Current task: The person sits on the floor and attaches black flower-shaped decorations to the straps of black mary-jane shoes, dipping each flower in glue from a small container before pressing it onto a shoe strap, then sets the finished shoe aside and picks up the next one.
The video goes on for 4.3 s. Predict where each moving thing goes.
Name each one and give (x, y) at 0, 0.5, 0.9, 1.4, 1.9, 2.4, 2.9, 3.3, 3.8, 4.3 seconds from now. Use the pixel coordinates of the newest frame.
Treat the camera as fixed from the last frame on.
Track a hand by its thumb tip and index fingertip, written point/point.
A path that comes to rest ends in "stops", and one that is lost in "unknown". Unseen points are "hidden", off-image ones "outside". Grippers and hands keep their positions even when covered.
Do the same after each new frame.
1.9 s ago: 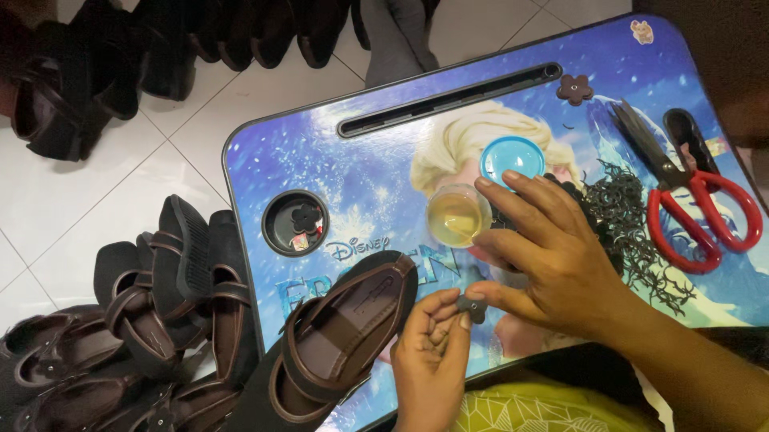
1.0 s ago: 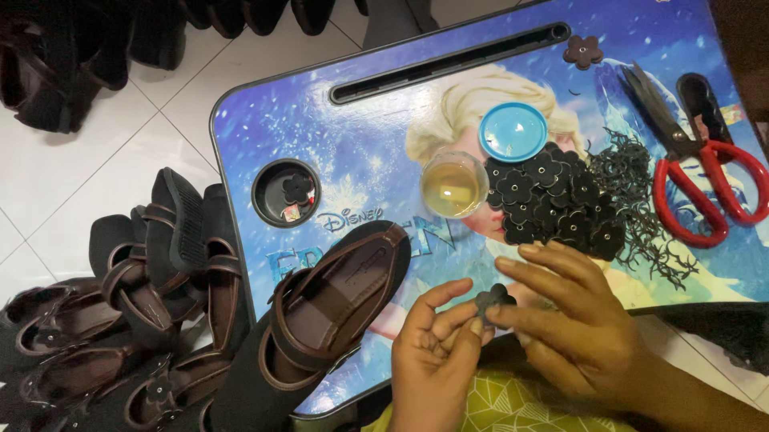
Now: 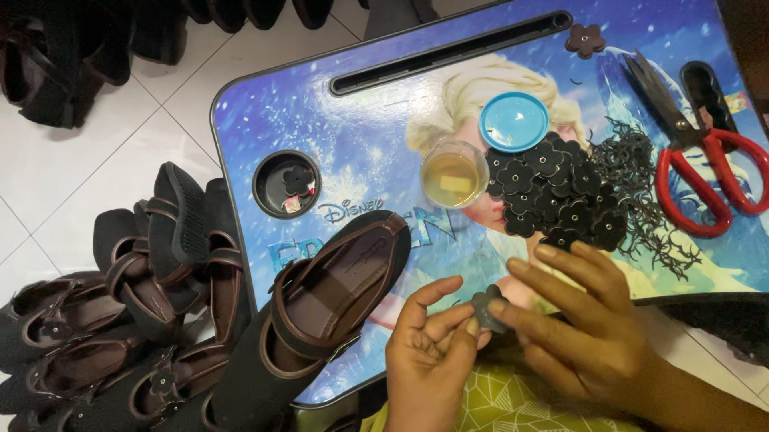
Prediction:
black mary-jane shoe: (310, 319) (310, 319) (310, 319) (326, 292) (308, 292) (302, 294) (300, 294) (297, 292) (299, 290) (304, 291)
black flower decoration: (490, 308) (482, 327) (475, 364) (346, 338) (312, 306) (310, 309) (310, 304) (306, 303) (304, 301) (306, 310)
left hand: (474, 324)/(458, 283) (457, 345)/(442, 298) (433, 392)/(435, 336) (249, 376)/(217, 336) (241, 331)/(205, 279) (257, 345)/(200, 279) (263, 336)/(207, 277) (264, 335)/(215, 280) (255, 328)/(219, 277) (281, 333)/(241, 280)
right hand: (525, 335)/(501, 302) (528, 376)/(502, 342) (493, 369)/(471, 347) (348, 352)/(308, 265) (291, 313)/(263, 233) (296, 317)/(273, 237) (292, 315)/(269, 232) (288, 319)/(264, 230) (283, 312)/(258, 229) (304, 325)/(276, 233)

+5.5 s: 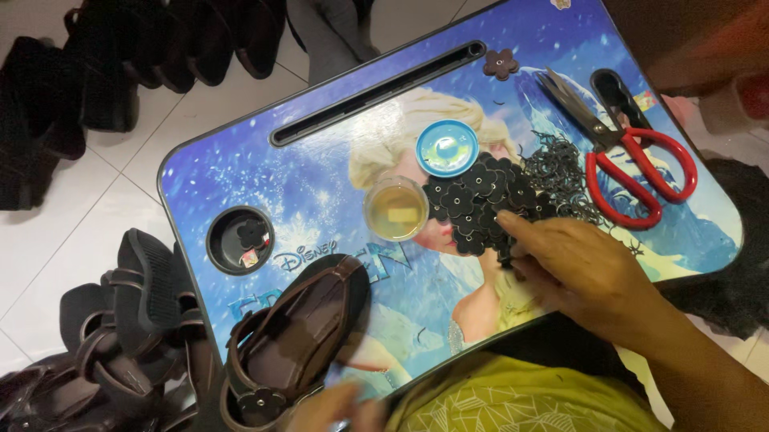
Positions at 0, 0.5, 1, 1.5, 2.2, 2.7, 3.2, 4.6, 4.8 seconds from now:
black mary-jane shoe: (288, 354) (288, 354) (288, 354) (288, 354) (288, 354) (288, 354) (288, 354) (310, 322) (307, 322)
black flower decoration: (261, 404) (261, 404) (261, 404) (261, 404) (261, 404) (261, 404) (261, 404) (270, 379) (269, 377)
black flower decoration: (509, 250) (435, 296) (420, 292) (426, 307) (440, 332) (441, 338) (438, 337) (419, 360) (400, 374)
left hand: (379, 382)/(361, 369) (437, 303)/(419, 278) (422, 300)/(412, 290) (420, 317)/(401, 279) (428, 345)/(400, 294) (427, 350)/(393, 296) (425, 351)/(391, 296) (184, 401)/(168, 379) (195, 377)/(175, 348)
right hand: (522, 271)/(507, 214) (446, 275)/(429, 216) (366, 252)/(368, 206) (383, 266)/(412, 230) (466, 349)/(442, 330) (473, 368)/(439, 348) (477, 378)/(446, 352) (442, 346)/(427, 285) (424, 361)/(401, 296)

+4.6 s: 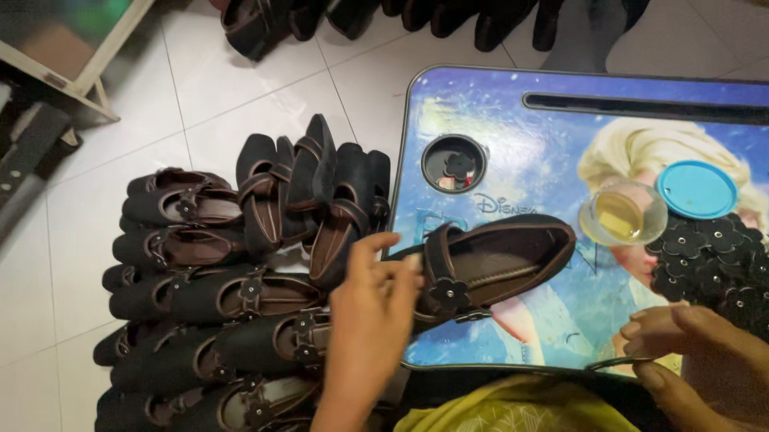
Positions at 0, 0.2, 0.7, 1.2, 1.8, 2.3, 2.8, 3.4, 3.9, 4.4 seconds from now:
black mary-jane shoe: (463, 274) (460, 272) (478, 325) (472, 324) (471, 325) (473, 324) (458, 278) (454, 276) (451, 277) (442, 279)
black flower decoration: (449, 294) (451, 291) (485, 309) (493, 314) (496, 316) (493, 312) (457, 241) (453, 239) (450, 245) hidden
black flower decoration: (615, 362) (594, 362) (524, 395) (501, 381) (498, 372) (499, 369) (467, 311) (452, 310) (442, 302) (429, 288)
left hand: (411, 265)/(393, 242) (431, 252)/(412, 221) (475, 360)/(441, 295) (481, 378)/(436, 296) (494, 381)/(436, 292) (492, 369)/(451, 299) (451, 266)/(429, 228) (451, 257)/(416, 204) (415, 237)/(396, 203) (377, 291)/(305, 245)
right hand: (641, 365)/(688, 302) (623, 366)/(654, 296) (553, 410)/(547, 325) (531, 393)/(526, 307) (528, 392)/(522, 306) (515, 372)/(524, 283) (466, 333)/(486, 231) (453, 350)/(452, 220) (473, 325)/(498, 192) (432, 259)/(385, 222)

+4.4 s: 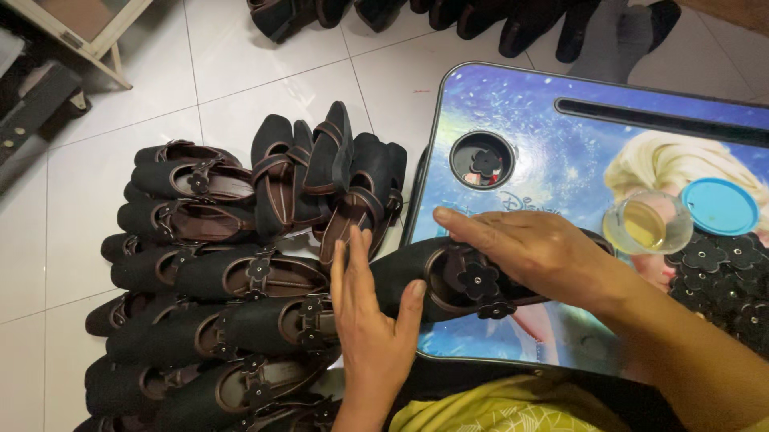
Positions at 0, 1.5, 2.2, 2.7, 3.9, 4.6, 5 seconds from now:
black mary-jane shoe: (469, 276) (461, 283) outside (329, 401) hidden hidden hidden
black mary-jane shoe: (329, 149) (329, 149) (329, 149) (329, 149) (330, 122) (423, 166) (483, 195)
black flower decoration: hidden hidden outside (354, 372) hidden hidden hidden
black flower decoration: (477, 280) (487, 288) outside (361, 403) hidden hidden hidden
left hand: (421, 279)/(353, 226) (362, 293)/(353, 261) outside (279, 406)/(265, 380) (361, 144)/(304, 114) unknown
right hand: (479, 252)/(440, 210) (501, 259)/(456, 216) (526, 313)/(525, 249) (564, 304)/(564, 237) (628, 267)/(685, 200) outside outside

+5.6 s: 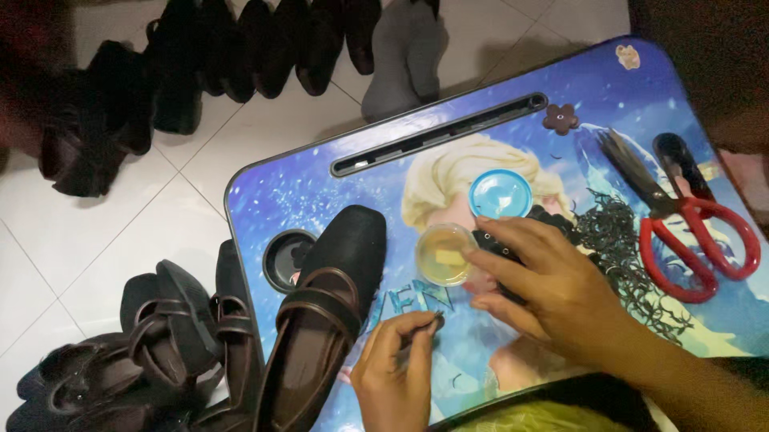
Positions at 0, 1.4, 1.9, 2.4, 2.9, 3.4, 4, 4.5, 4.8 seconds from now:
black mary-jane shoe: (322, 318) (322, 318) (322, 318) (322, 318) (322, 318) (322, 318) (322, 318) (312, 344) (312, 349)
black flower decoration: (434, 323) (418, 317) (425, 338) (425, 337) (418, 338) (423, 352) (405, 358) outside outside
left hand: (432, 327)/(431, 316) (417, 339)/(397, 295) (425, 350)/(397, 301) (423, 348)/(388, 297) (412, 348)/(379, 297) (413, 360)/(382, 305) (342, 365)/(309, 352) outside/(279, 413) outside/(281, 431)
right hand: (486, 309)/(480, 253) (463, 356)/(452, 318) (475, 350)/(446, 323) (474, 355)/(437, 328) (470, 361)/(432, 339) (470, 347)/(447, 323) (444, 354)/(431, 309) outside/(322, 343) (330, 431)/(286, 346)

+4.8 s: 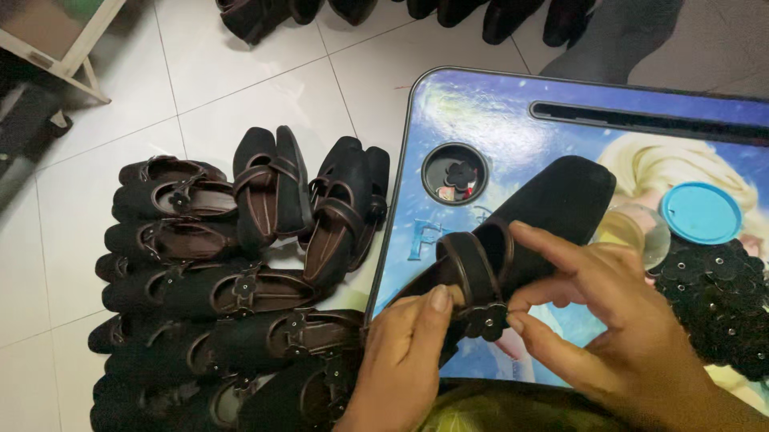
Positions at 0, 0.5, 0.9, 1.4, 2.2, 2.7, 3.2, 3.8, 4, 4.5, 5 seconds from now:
black mary-jane shoe: (499, 254) (494, 253) (497, 254) (453, 228) (459, 251) (478, 248) (397, 255) (407, 286) stops
black flower decoration: (485, 322) (483, 310) (487, 300) (475, 269) (554, 295) (613, 314) (494, 221) (469, 243) (469, 243) hidden hidden
black flower decoration: hidden hidden hidden hidden hidden outside outside (660, 388) (605, 350) (585, 334) (583, 334)
left hand: (442, 292)/(463, 307) (481, 313)/(478, 318) (489, 305)/(479, 308) (476, 277)/(455, 293) (527, 284)/(499, 287) (548, 266)/(512, 252) (355, 245)/(393, 265) (624, 418)/(602, 354) (610, 360)/(608, 350) (582, 340)/(587, 328) (575, 339)/(578, 323)
right hand: (525, 329)/(528, 230) (520, 321)/(528, 221) (515, 317)/(529, 222) (600, 359)/(652, 266) (729, 400)/outside (753, 391)/outside outside (713, 404)/(759, 305) (680, 332)/(706, 273) (605, 264)/(633, 223) (634, 299)/(667, 266)

